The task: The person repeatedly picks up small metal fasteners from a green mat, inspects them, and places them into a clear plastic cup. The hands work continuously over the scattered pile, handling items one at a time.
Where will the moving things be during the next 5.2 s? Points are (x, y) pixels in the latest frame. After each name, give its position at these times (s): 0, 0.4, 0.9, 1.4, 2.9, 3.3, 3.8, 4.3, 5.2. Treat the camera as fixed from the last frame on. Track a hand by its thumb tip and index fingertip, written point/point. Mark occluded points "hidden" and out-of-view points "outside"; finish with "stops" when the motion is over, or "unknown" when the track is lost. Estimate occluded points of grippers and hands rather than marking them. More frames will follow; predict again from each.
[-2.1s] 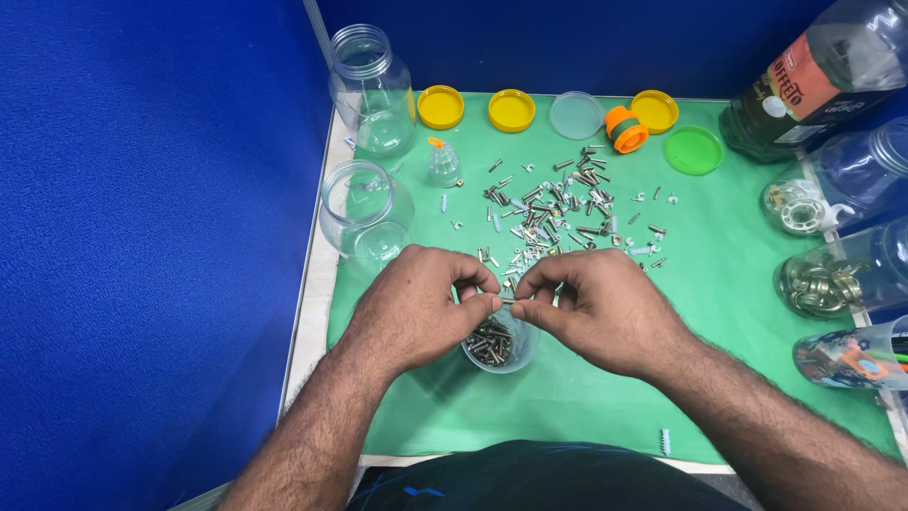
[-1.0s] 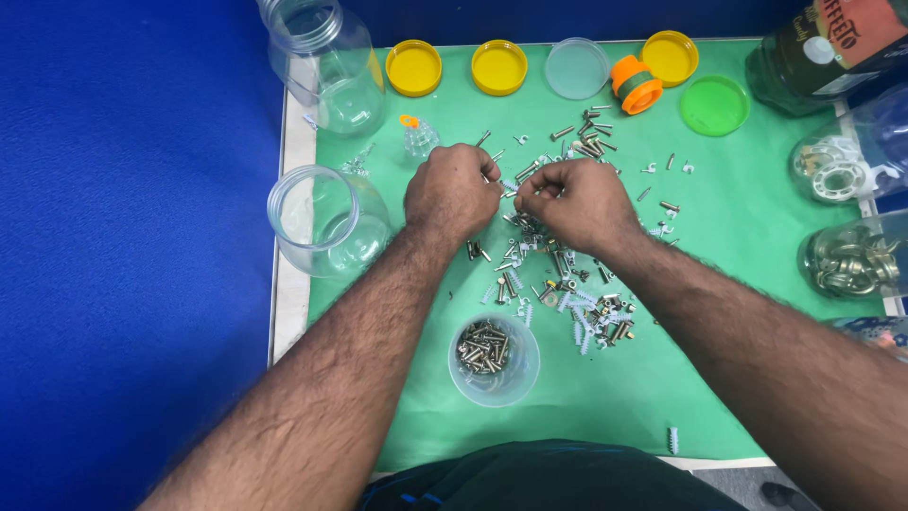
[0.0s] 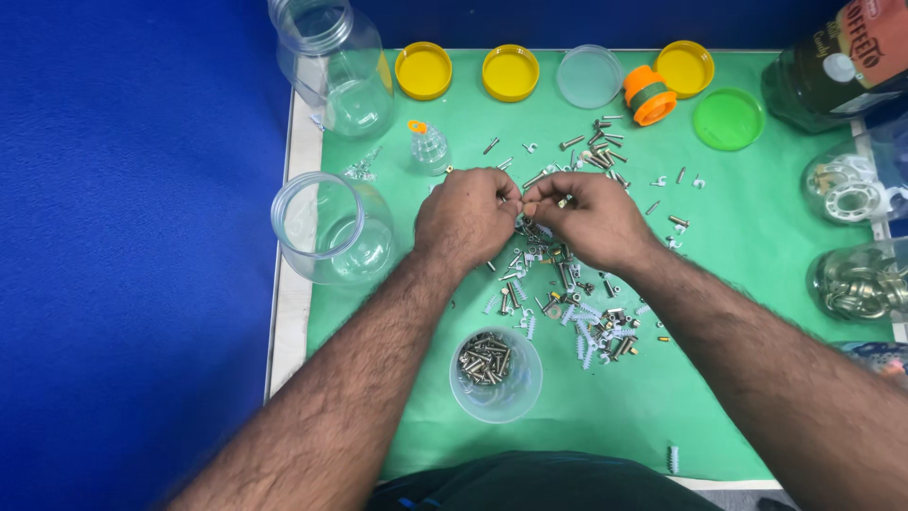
silver screw: (521, 207) (528, 275) (507, 353) (494, 388) hidden hidden hidden hidden hidden
silver screw: hidden hidden hidden hidden (504, 176) (534, 218) (498, 331) (478, 363) hidden
left hand: (516, 209)/(512, 204) (528, 288)/(516, 275) (497, 370)/(488, 351) (483, 405)/(481, 381) (502, 184)/(496, 179) (530, 222)/(529, 212) (488, 351)/(493, 323) (466, 384)/(467, 362) (518, 295)/(517, 274)
right hand: (529, 213)/(530, 207) (537, 294)/(540, 278) (514, 376)/(516, 349) (505, 413)/(499, 376) (509, 187)/(513, 177) (543, 222)/(536, 223) (507, 345)/(510, 332) (499, 375)/(491, 355) (573, 308)/(575, 289)

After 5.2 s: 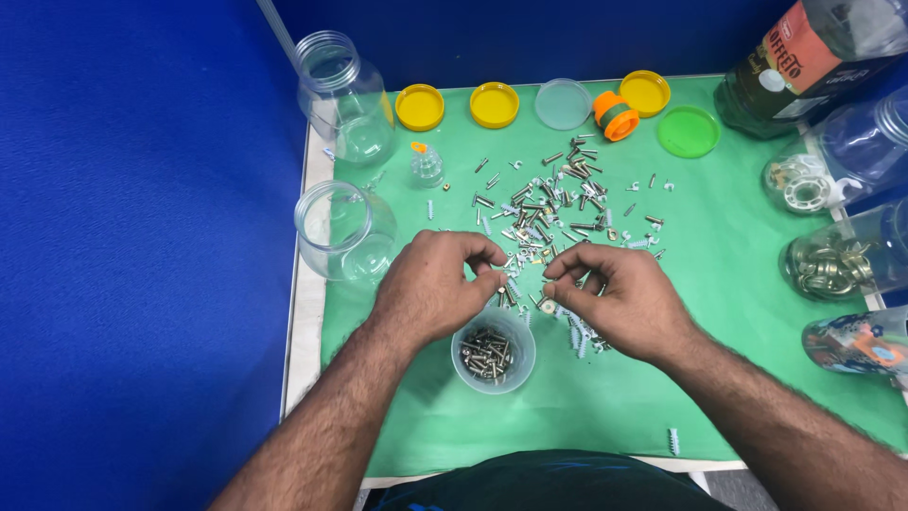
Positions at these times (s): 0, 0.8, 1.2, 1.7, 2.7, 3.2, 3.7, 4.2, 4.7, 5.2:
long silver screw: hidden (546, 224) (540, 226) (521, 266) (476, 341) hidden hidden hidden hidden hidden
left hand: (499, 283)/(497, 266) (532, 233)/(525, 226) (536, 236)/(528, 223) (514, 275)/(508, 263) (462, 355)/(461, 344) (478, 339)/(470, 326) (511, 248)/(503, 233) (535, 202)/(534, 186) (523, 198)/(522, 192) (545, 194)/(530, 195)
right hand: (550, 294)/(551, 278) (559, 244)/(560, 231) (556, 242)/(562, 233) (523, 278)/(533, 275) (491, 353)/(474, 333) (502, 335)/(492, 313) (565, 256)/(565, 241) (550, 206)/(550, 195) (548, 196)/(544, 188) (543, 199)/(543, 187)

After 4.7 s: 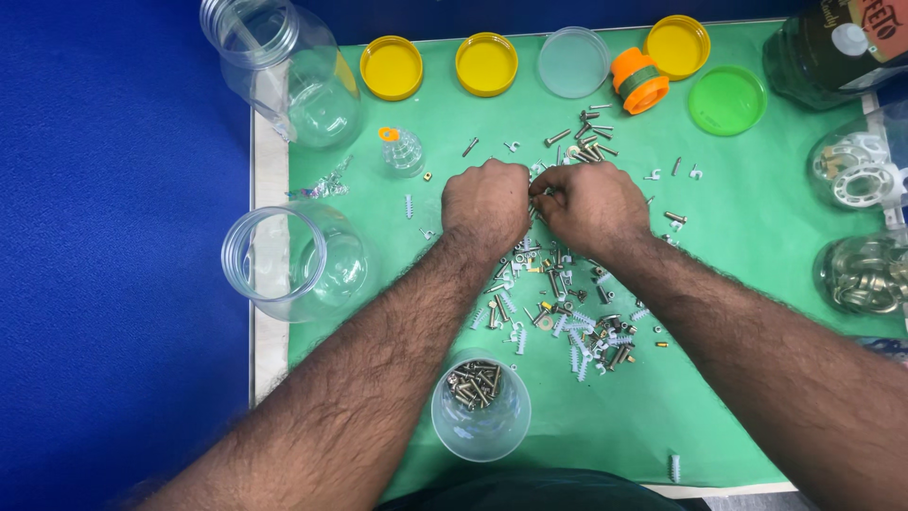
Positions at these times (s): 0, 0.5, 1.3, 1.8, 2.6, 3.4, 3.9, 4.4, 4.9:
silver screw: (532, 203) (539, 213) (458, 395) (428, 442) hidden hidden hidden hidden hidden
silver screw: hidden hidden hidden hidden hidden (508, 232) (508, 242) (502, 318) (472, 422)
left hand: (511, 207)/(511, 197) (537, 214)/(519, 212) (452, 425)/(444, 388) (416, 466)/(421, 433) (446, 417)/(442, 384) (508, 248)/(495, 238) (497, 257)/(493, 250) (501, 340)/(487, 318) (464, 445)/(459, 417)
right hand: (542, 208)/(537, 195) (534, 225)/(535, 205) (467, 409)/(476, 384) (443, 459)/(443, 429) (491, 400)/(494, 377) (514, 239)/(516, 230) (517, 246)/(520, 239) (517, 334)/(514, 313) (482, 440)/(485, 416)

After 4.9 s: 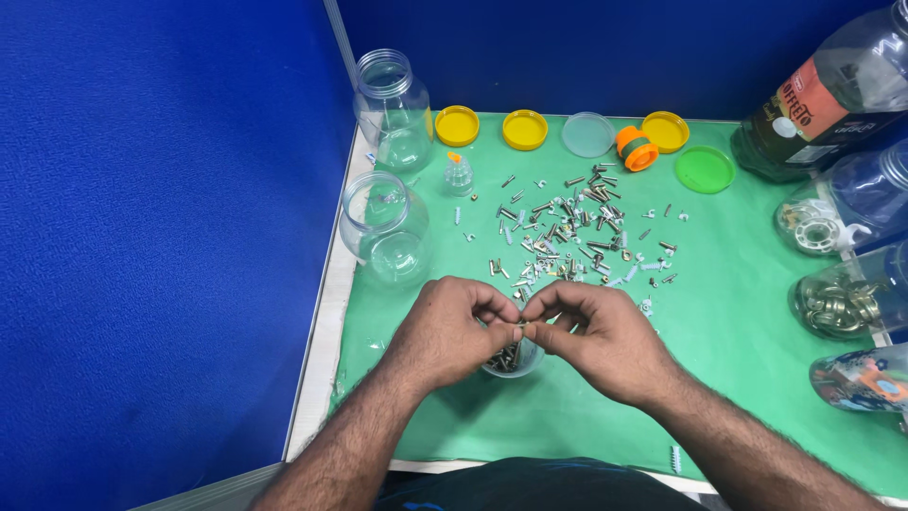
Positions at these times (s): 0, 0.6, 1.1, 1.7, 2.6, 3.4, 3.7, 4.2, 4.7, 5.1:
silver screw: hidden hidden hidden hidden (612, 240) (583, 253) (528, 295) (498, 321) (505, 328) (509, 329)
left hand: (515, 335)/(509, 323) (503, 346)/(498, 331) (505, 350)/(501, 333) (601, 267)/(598, 255) (597, 238)/(597, 242) (582, 264)/(565, 259) (525, 305)/(515, 305) (492, 323)/(486, 313) (499, 335)/(494, 321) (503, 338)/(493, 319)
right hand: (528, 335)/(530, 324) (517, 346)/(519, 334) (526, 346)/(523, 327) (622, 280)/(629, 265) (625, 264)/(620, 249) (578, 282)/(587, 258) (521, 317)/(537, 294) (506, 335)/(513, 327) (504, 343)/(510, 326) (519, 347)/(510, 325)

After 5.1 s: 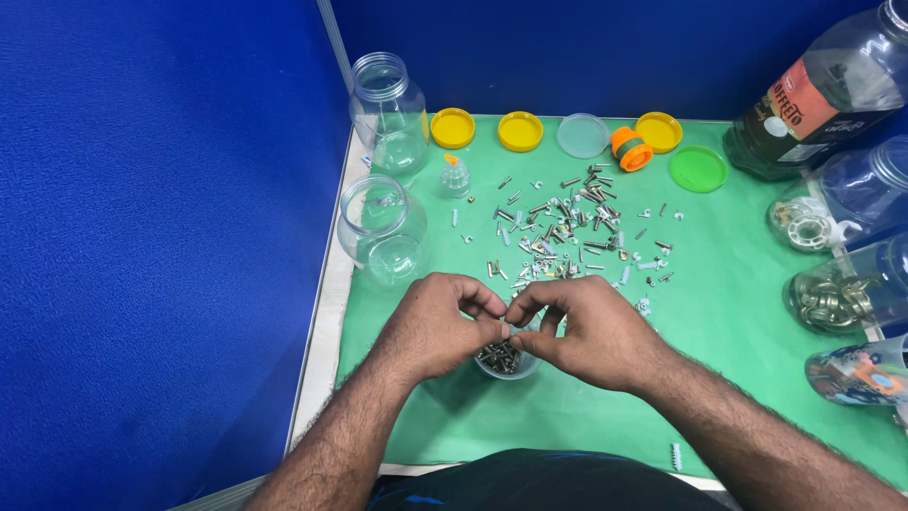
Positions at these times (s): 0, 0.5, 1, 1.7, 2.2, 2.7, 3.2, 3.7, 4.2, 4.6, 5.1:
silver screw: hidden hidden (587, 283) (588, 271) (579, 278) (498, 330) (492, 333) hidden hidden hidden hidden
long silver screw: (596, 244) (596, 244) (596, 244) (596, 244) (596, 244) (596, 244) (596, 244) (596, 244) (596, 244) (621, 252) (612, 243)
left hand: (503, 335)/(492, 317) (516, 304)/(509, 293) (578, 279)/(582, 275) (582, 266)/(580, 263) (573, 288)/(562, 277) (493, 345)/(488, 329) (485, 350)/(481, 331) (514, 331)/(511, 314) (599, 260)/(597, 248) (619, 230)/(617, 227) (606, 235)/(609, 224)
right hand: (518, 344)/(509, 323) (553, 317)/(556, 302) (589, 300)/(598, 294) (598, 286)/(599, 280) (579, 288)/(588, 281) (498, 345)/(514, 331) (500, 349)/(507, 332) (539, 340)/(542, 322) (629, 280)/(635, 271) (647, 248)/(639, 237) (634, 242)/(629, 228)

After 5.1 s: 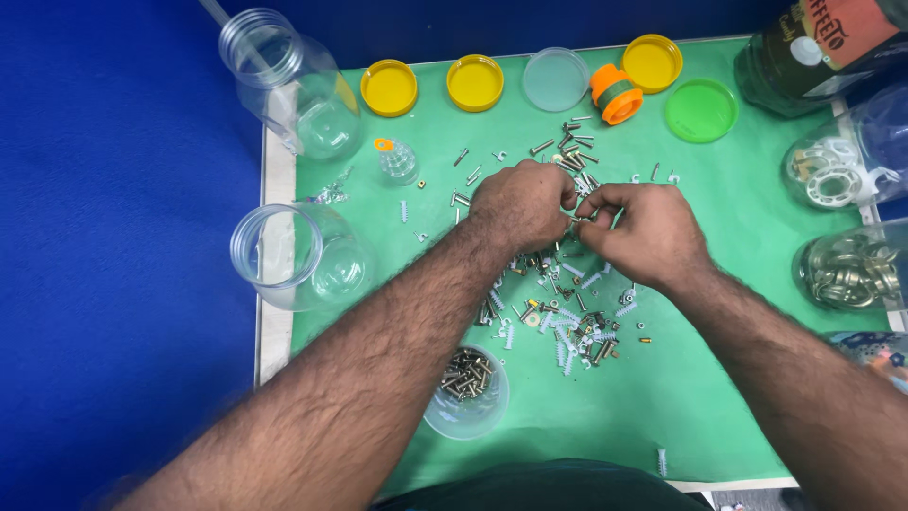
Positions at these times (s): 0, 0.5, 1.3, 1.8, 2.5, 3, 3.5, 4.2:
long silver screw: (577, 219) (526, 270) (479, 346) hidden hidden hidden hidden hidden
silver screw: hidden hidden hidden hidden hidden hidden (490, 287) (430, 402)
left hand: (559, 229)/(562, 213) (499, 324)/(492, 306) (437, 423)/(439, 393) (457, 352)/(453, 328) (522, 230)/(501, 213) (509, 245)/(488, 222) (472, 295)/(471, 279) (409, 423)/(408, 392)
right hand: (590, 235)/(585, 217) (515, 325)/(524, 302) (465, 427)/(467, 403) (508, 360)/(514, 342) (551, 224)/(535, 204) (527, 242)/(522, 229) (508, 296)/(508, 279) (440, 423)/(444, 394)

